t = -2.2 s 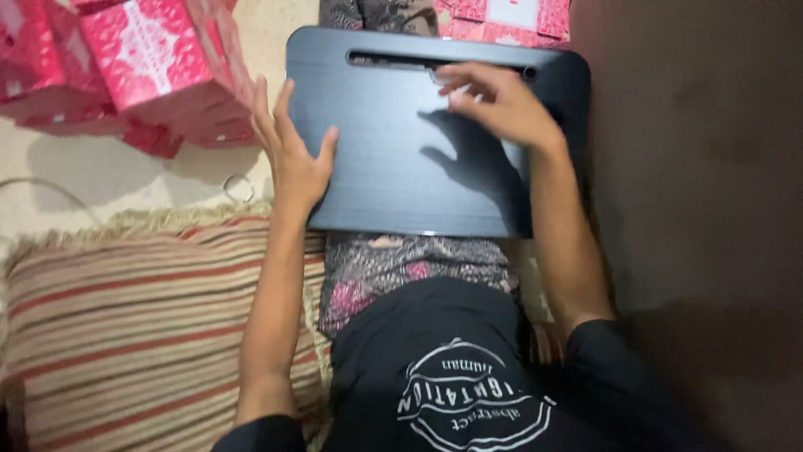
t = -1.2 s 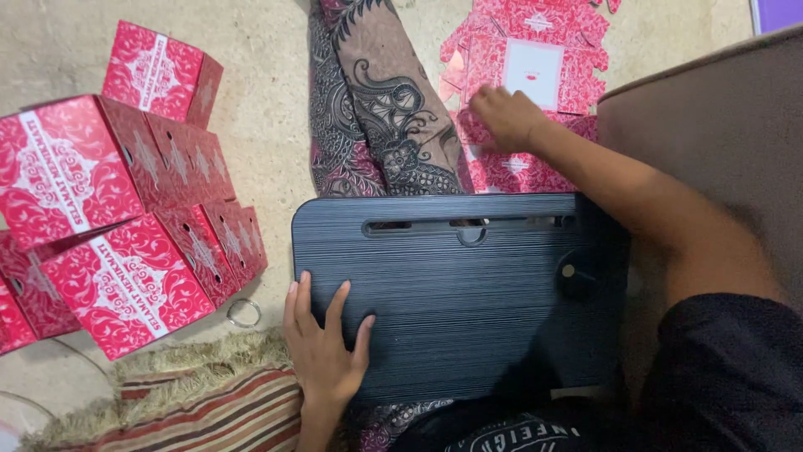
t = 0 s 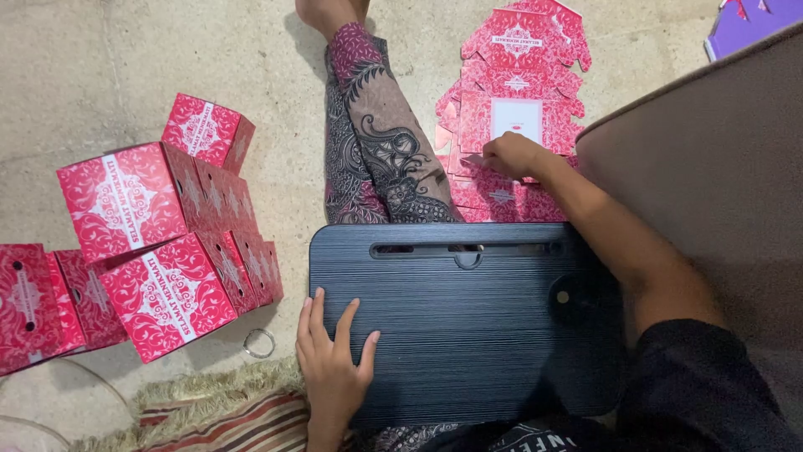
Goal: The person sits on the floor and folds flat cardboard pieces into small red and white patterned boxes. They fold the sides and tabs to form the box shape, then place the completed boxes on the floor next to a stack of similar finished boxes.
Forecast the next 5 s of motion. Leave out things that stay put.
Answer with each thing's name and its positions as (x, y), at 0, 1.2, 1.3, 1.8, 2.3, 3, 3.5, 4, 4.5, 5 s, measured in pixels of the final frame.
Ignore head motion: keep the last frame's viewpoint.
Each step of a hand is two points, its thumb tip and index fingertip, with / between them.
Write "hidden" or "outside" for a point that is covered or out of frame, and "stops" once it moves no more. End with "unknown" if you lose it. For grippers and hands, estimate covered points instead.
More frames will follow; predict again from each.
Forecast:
red and white patterned cardboard box blank: (516, 121) (441, 336) (435, 350) (448, 332) (440, 349) (437, 368) (447, 367) (440, 342) (453, 385) (454, 381)
left hand: (375, 333)/(356, 303) (384, 255)/(349, 215) (399, 239)/(359, 201) (477, 228)/(450, 229) (497, 348)/(475, 346) (431, 350)/(422, 311) (452, 417)/(460, 346) (422, 366)/(446, 363) outside (455, 428)/(441, 371)
right hand: (486, 160)/(495, 166) (564, 372)/(557, 372) (559, 406)/(572, 417) (455, 437)/(428, 396) outside (432, 349)/(422, 307) (495, 409)/(498, 384) outside/(445, 437) outside/(461, 446) outside

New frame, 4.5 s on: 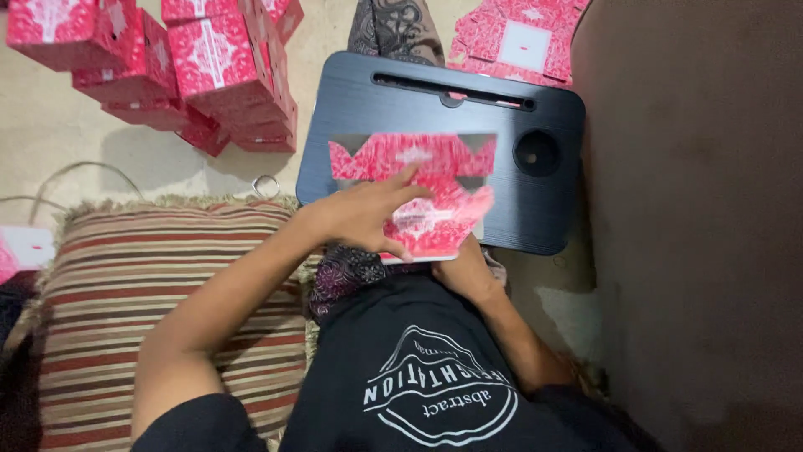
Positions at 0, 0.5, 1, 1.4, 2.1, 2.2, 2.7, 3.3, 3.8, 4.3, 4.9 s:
red and white patterned cardboard box blank: (419, 195) (421, 201) (417, 205) (431, 205) (434, 208) (435, 208) (434, 185) (417, 165) (420, 150) (411, 122) (404, 120)
left hand: (411, 266)/(430, 198) (410, 201)/(408, 151) (400, 214)/(410, 169) (371, 230)/(391, 158) (363, 155)/(360, 168) (363, 151)/(358, 170) (420, 258)/(432, 220) (393, 268)/(433, 205) (396, 214)/(408, 199) (407, 177)/(408, 164) (402, 177)/(404, 173)
right hand: (422, 249)/(414, 228) (435, 284)/(432, 258) (369, 192)/(383, 139) (448, 181)/(455, 139) (495, 165)/(494, 167) (498, 155)/(501, 171) (519, 131)/(528, 124) (531, 130)/(532, 120) (514, 133)/(517, 121) (501, 127)/(503, 109) (432, 186)/(449, 132)

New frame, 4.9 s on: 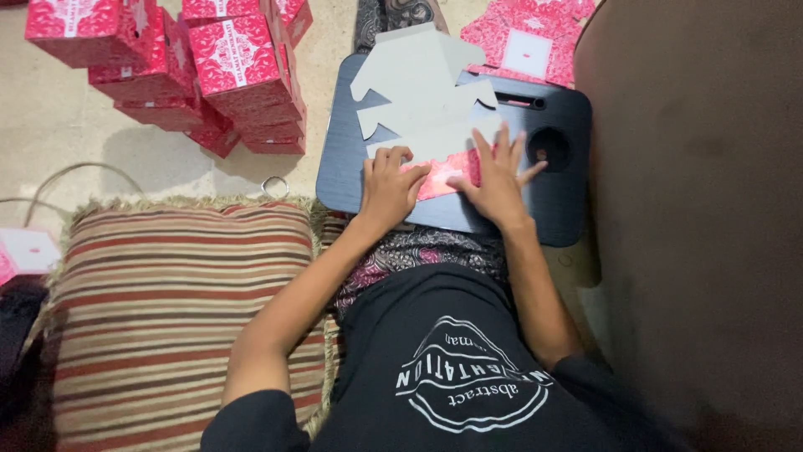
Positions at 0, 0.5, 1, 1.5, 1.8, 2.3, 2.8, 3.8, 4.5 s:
black lap desk: (455, 146) (455, 146) (455, 146) (455, 146) (455, 146) (441, 132) (466, 146) (483, 203) (505, 229)
red and white patterned cardboard box blank: (428, 123) (425, 112) (425, 98) (416, 92) (419, 93) (385, 108) (400, 105) (382, 160) (387, 174)
left hand: (424, 178)/(425, 174) (424, 170)/(419, 146) (434, 159)/(413, 129) (439, 150)/(415, 123) (439, 151)/(415, 122) (378, 164)/(305, 124) (392, 176)/(314, 133) (371, 274)/(245, 214) (370, 316)/(252, 237)
right hand: (455, 187)/(472, 135) (482, 164)/(514, 122) (481, 150)/(505, 98) (476, 136)/(496, 84) (477, 135)/(500, 84) (549, 141)/(573, 120) (596, 157)/(591, 140) (659, 198)/(648, 197) (683, 237)/(681, 232)

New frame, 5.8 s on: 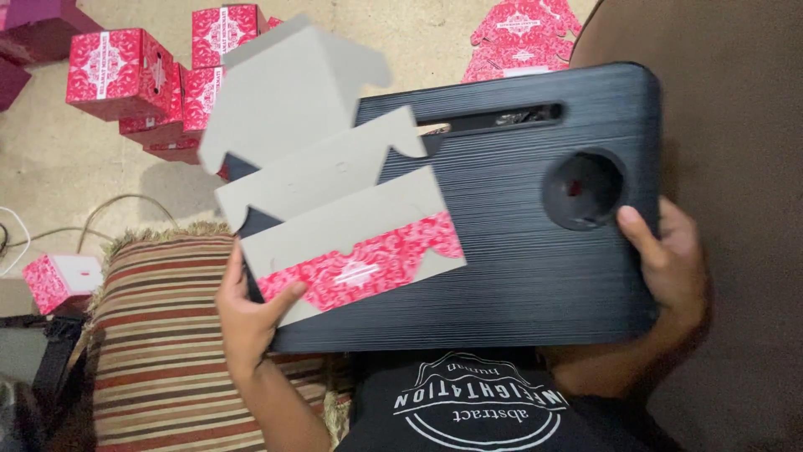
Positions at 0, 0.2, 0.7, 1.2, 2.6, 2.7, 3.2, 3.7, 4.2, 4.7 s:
black lap desk: (454, 218) (407, 218) (378, 224) (441, 195) (435, 206) stops
red and white patterned cardboard box blank: (329, 183) (289, 192) (264, 190) (353, 156) (419, 178) (422, 175) (431, 181) (429, 188) (409, 204) (404, 224)
left hand: (306, 281)/(245, 229) (274, 293)/(206, 246) (258, 293)/(179, 252) (337, 244)/(272, 199) (407, 248)/(372, 188) (409, 250)/(373, 190) (413, 244)/(393, 202) (421, 261)/(398, 223) (428, 250)/(430, 240) (451, 263)/(448, 220)
right hand: (624, 208)/(615, 207) (570, 196)/(560, 183) (535, 189)/(528, 182) (576, 180)/(574, 186) (450, 203)/(452, 153) (423, 231)/(423, 178) (422, 233)/(427, 195) (417, 281)/(415, 221) (451, 262)/(460, 270) (488, 210)/(504, 149)

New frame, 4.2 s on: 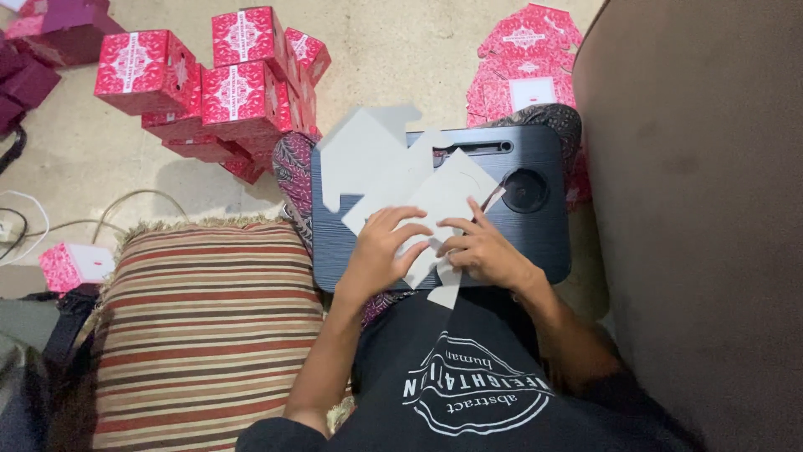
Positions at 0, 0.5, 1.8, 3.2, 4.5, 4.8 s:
red and white patterned cardboard box blank: (412, 201) (407, 223) (394, 219) (407, 230) (418, 227) (421, 227)
left hand: (429, 245)/(431, 235) (451, 261)/(450, 220) (427, 212)/(435, 143) (389, 202)/(384, 146) (356, 268)/(359, 228) (359, 302)/(363, 228)
right hand: (452, 260)/(459, 268) (489, 212)/(507, 153) (434, 221)/(472, 168) (416, 228)/(403, 189) (381, 232)/(364, 184) (379, 232)/(365, 192)

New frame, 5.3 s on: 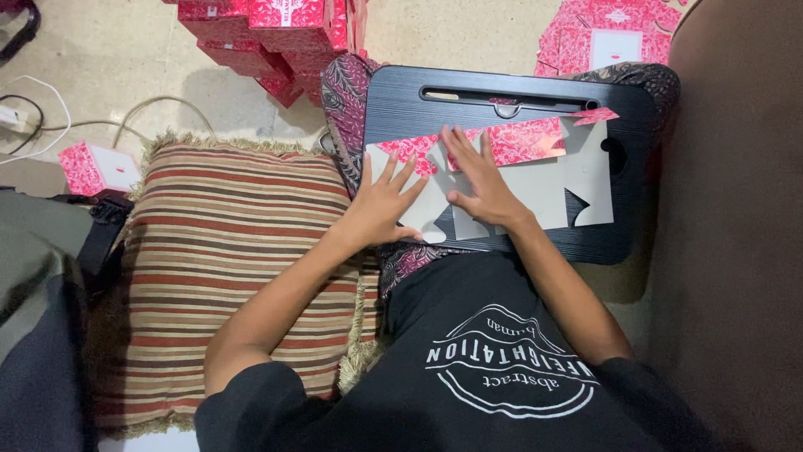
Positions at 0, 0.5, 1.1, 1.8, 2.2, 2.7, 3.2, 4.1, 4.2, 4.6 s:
red and white patterned cardboard box blank: (489, 180) (490, 177) (488, 183) (482, 198) (475, 198) (472, 187) (461, 187) (447, 174) stops
left hand: (419, 242)/(426, 181) (411, 190)/(424, 162) (399, 200)/(418, 194) (444, 255)/(440, 173) (442, 275)/(457, 189) (443, 198)/(451, 166) (436, 202)/(440, 186) (434, 212)/(466, 179) (443, 223)/(460, 192) (432, 226)/(448, 195)
right hand: (441, 199)/(438, 133) (419, 217)/(428, 140) (457, 263)/(447, 183) (462, 256)/(444, 210) (469, 229)/(455, 214) (452, 226)/(459, 168) (474, 254)/(465, 189) (486, 181)/(495, 158) (478, 189)/(494, 156) (509, 219)/(504, 175)

